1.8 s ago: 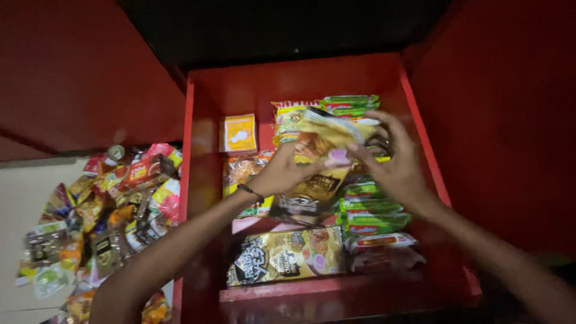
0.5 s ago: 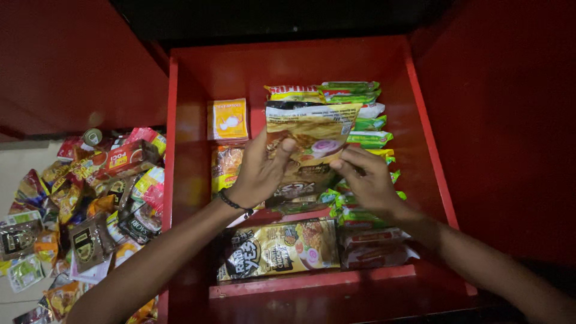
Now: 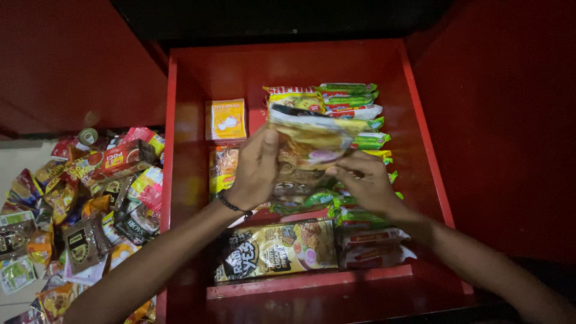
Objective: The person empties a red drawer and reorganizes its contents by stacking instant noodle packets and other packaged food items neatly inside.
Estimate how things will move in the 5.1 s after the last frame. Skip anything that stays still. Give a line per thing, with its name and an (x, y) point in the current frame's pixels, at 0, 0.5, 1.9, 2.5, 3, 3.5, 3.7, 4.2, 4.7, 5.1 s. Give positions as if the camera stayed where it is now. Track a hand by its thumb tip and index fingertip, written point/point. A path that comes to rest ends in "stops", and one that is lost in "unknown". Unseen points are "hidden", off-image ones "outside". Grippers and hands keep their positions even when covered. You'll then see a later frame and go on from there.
gold Ramen Yes noodle packet: (306, 155) (310, 166) (330, 146) (278, 171) (271, 245) (280, 251) (279, 252) (277, 251) stops
left hand: (272, 137)/(292, 138) (308, 146)/(303, 130) (313, 170)/(310, 150) (299, 173)/(299, 154) (266, 238)/(271, 231) (253, 251)/(268, 222) (255, 252)/(271, 224) (260, 252)/(271, 229) (264, 253)/(270, 233) (265, 252)/(268, 236)
right hand: (331, 170)/(327, 166) (340, 165)/(337, 150) (362, 149)/(368, 122) (335, 175)/(332, 151) (319, 227)/(317, 221) (332, 240)/(327, 233) (324, 245)/(315, 240) (326, 259)/(309, 251) (308, 259)/(304, 255) (308, 261)/(302, 251)

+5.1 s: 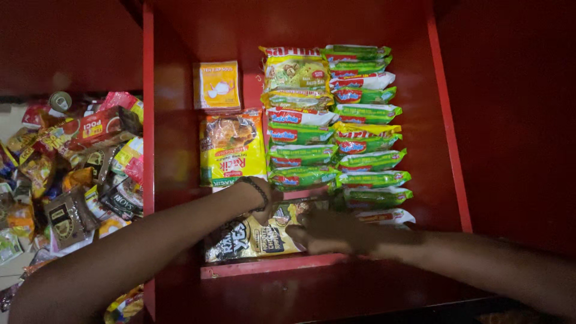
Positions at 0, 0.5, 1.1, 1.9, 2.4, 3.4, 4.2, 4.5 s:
green Indomie noodle packet: hidden hidden hidden hidden outside outside outside (112, 319)
left hand: (261, 229)/(265, 212) (260, 221)/(259, 211) (268, 197)/(252, 190) (271, 139)/(270, 138) outside (117, 188)/(114, 173) (75, 261)/(57, 240) outside
right hand: (307, 241)/(301, 231) (298, 221)/(282, 210) (313, 229)/(303, 217) (312, 160)/(312, 148) (185, 165)/(153, 141) (118, 156)/(113, 145) (130, 156)/(140, 144) (142, 145)/(151, 135)

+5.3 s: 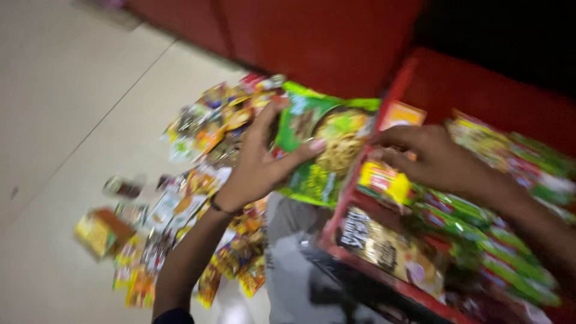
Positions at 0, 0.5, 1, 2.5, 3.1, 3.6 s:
green Indomie noodle packet: (324, 146) (567, 186) (511, 193) (539, 201) (474, 208) (431, 236)
left hand: (319, 147)/(302, 112) outside (512, 198)/(528, 172) (510, 201)/(574, 203) (458, 211)/(472, 191) (401, 229)/(408, 215)
right hand: (383, 158)/(378, 146) (572, 216)/(572, 184) (516, 215)/(526, 204) (563, 219)/outside (490, 235)/(506, 214) (460, 262)/(464, 236)

